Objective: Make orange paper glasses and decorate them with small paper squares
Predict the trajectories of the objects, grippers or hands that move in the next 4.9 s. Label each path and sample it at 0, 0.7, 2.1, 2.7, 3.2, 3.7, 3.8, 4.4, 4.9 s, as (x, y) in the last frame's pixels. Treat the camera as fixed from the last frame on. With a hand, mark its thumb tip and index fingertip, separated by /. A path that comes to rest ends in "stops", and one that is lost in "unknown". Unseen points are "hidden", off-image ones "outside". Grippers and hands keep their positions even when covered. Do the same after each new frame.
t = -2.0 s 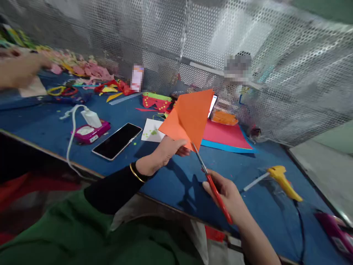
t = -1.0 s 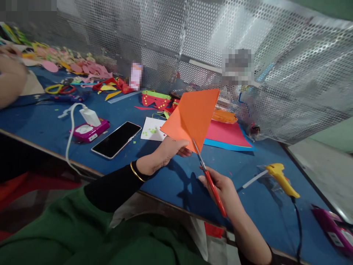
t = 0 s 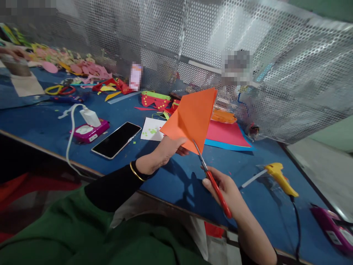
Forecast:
folded orange paper: (192, 120) (197, 122) (201, 125) (203, 125) (194, 136) (189, 136) (188, 136) (189, 136) (190, 139)
red and yellow scissors: (209, 177) (208, 176) (210, 175) (210, 175) (223, 184) (221, 184) (220, 184) (215, 184) (212, 184)
left hand: (186, 139)/(189, 138) (188, 142)/(190, 142) (193, 146)/(194, 145) (195, 146)/(195, 145) (183, 136)/(183, 135) (184, 143)/(184, 140) (184, 143)/(185, 141) (187, 148)/(186, 142) (188, 150)/(187, 144)

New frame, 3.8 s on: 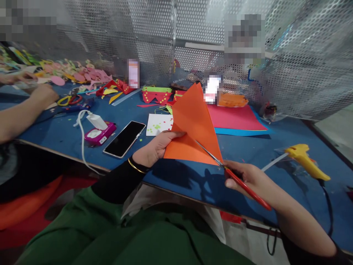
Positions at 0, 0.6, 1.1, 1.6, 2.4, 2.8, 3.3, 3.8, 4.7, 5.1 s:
folded orange paper: (192, 127) (192, 127) (193, 130) (194, 129) (179, 117) (192, 138) (186, 134) (196, 122) (174, 111) (172, 117)
red and yellow scissors: (231, 173) (225, 173) (222, 173) (220, 172) (231, 172) (242, 135) (236, 141) (239, 139) (245, 163) (228, 164)
left hand: (188, 135)/(189, 132) (191, 140)/(190, 133) (192, 141)/(191, 135) (191, 139)/(191, 135) (179, 128)/(183, 123) (198, 156)/(213, 162) (196, 162)/(204, 174) (201, 142)/(196, 140) (189, 127)/(187, 126) (189, 130)/(186, 129)
right hand: (219, 181)/(215, 168) (213, 176)/(211, 168) (208, 175)/(211, 172) (208, 174)/(213, 174) (219, 173)/(220, 162) (224, 141)/(228, 128) (222, 146)/(224, 133) (222, 139)/(226, 131) (243, 167)/(223, 157) (221, 167)/(211, 163)

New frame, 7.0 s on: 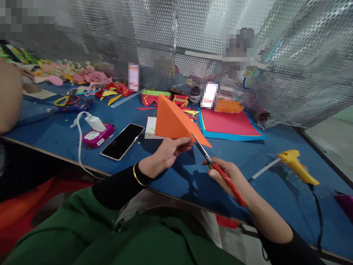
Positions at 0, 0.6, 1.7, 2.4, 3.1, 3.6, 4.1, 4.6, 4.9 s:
folded orange paper: (175, 123) (175, 122) (176, 127) (178, 125) (189, 137) (188, 140) (187, 141) (191, 143) (202, 140)
red and yellow scissors: hidden (216, 170) (212, 167) (213, 167) (230, 175) (230, 176) (226, 177) (225, 178) (222, 177)
left hand: (191, 139)/(189, 137) (191, 139)/(190, 137) (189, 136)/(184, 130) (187, 133)/(183, 130) (184, 136)/(182, 129) (183, 139)/(182, 132) (183, 140)/(182, 132) (185, 141)/(184, 134) (186, 143)/(185, 135)

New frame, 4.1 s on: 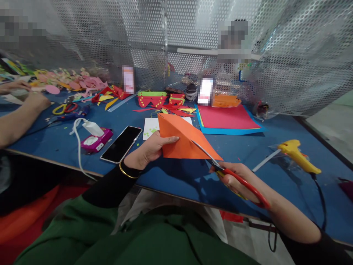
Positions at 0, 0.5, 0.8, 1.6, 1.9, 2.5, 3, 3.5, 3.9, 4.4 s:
folded orange paper: (184, 139) (188, 141) (199, 137) (179, 144) (179, 144) (181, 147) (181, 147) (181, 147) (179, 148) (176, 144)
red and yellow scissors: (225, 172) (224, 174) (221, 172) (220, 174) (220, 172) (221, 170) (220, 170) (218, 170) (221, 169) (245, 144)
left hand: (180, 138)/(179, 131) (182, 139)/(181, 132) (183, 141)/(183, 133) (182, 143)/(181, 137) (182, 144)/(181, 138) (182, 145)/(182, 137) (183, 145)/(182, 138) (183, 144)/(182, 137) (182, 145)/(183, 136) (179, 139)/(179, 133)
right hand: (223, 177)/(213, 176) (226, 182)/(209, 174) (217, 179)/(206, 172) (220, 185)/(205, 173) (217, 186)/(207, 173) (210, 176)/(214, 166) (209, 177)/(213, 171) (207, 174)/(212, 170) (210, 176)/(216, 169) (231, 142)/(238, 145)

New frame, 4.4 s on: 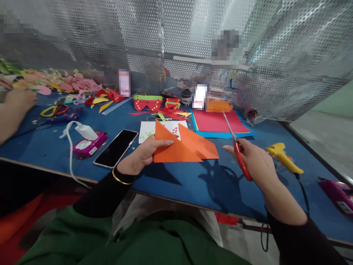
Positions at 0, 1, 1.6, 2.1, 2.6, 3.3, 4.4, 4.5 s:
folded orange paper: (172, 147) (137, 122) (144, 125) (157, 133) (167, 142) (179, 174) (177, 152) (180, 147)
red and yellow scissors: (237, 147) (206, 179) (206, 179) (206, 179) (206, 179) (206, 179) (223, 157) (225, 145)
orange paper offcut: (200, 144) (200, 144) (193, 146) (202, 135) (209, 125) stops
left hand: (175, 142)/(175, 136) (136, 117)/(131, 116) (143, 120)/(139, 117) (161, 127)/(156, 124) (175, 136)/(170, 133) (184, 164)/(187, 160) (177, 146)/(172, 140) (180, 141)/(175, 135)
right hand: (225, 145)/(231, 148) (210, 146)/(215, 145) (206, 149)/(211, 148) unknown

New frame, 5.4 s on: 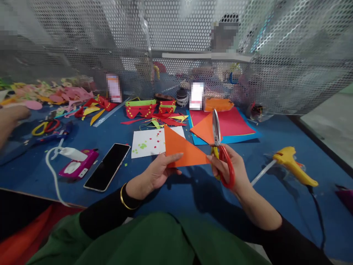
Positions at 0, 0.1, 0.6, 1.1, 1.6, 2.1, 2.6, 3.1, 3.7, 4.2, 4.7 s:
folded orange paper: (181, 151) (179, 151) (161, 140) (165, 144) (167, 146) (167, 145) (173, 152) (179, 159) (179, 159) (178, 155) (175, 153)
red and yellow scissors: (220, 150) (216, 151) (214, 158) (210, 166) (209, 168) (208, 168) (209, 166) (208, 169) (207, 169) (216, 158) (213, 140)
left hand: (185, 153)/(181, 151) (185, 154)/(181, 152) (168, 144)/(165, 144) (171, 148)/(171, 145) (174, 151)/(173, 146) (173, 150)/(172, 147) (176, 154)/(176, 150) (184, 160)/(182, 156) (185, 161)/(184, 158) (181, 156)/(179, 155) (172, 145)/(176, 151)
right hand: (205, 155)/(209, 147) (203, 157)/(207, 148) (205, 168)/(208, 152) (202, 177)/(201, 157) (201, 176)/(199, 158) (201, 175)/(199, 159) (200, 174)/(199, 157) (207, 171)/(198, 160) (206, 171)/(197, 162) (208, 159)/(210, 153) (211, 139)/(213, 136)

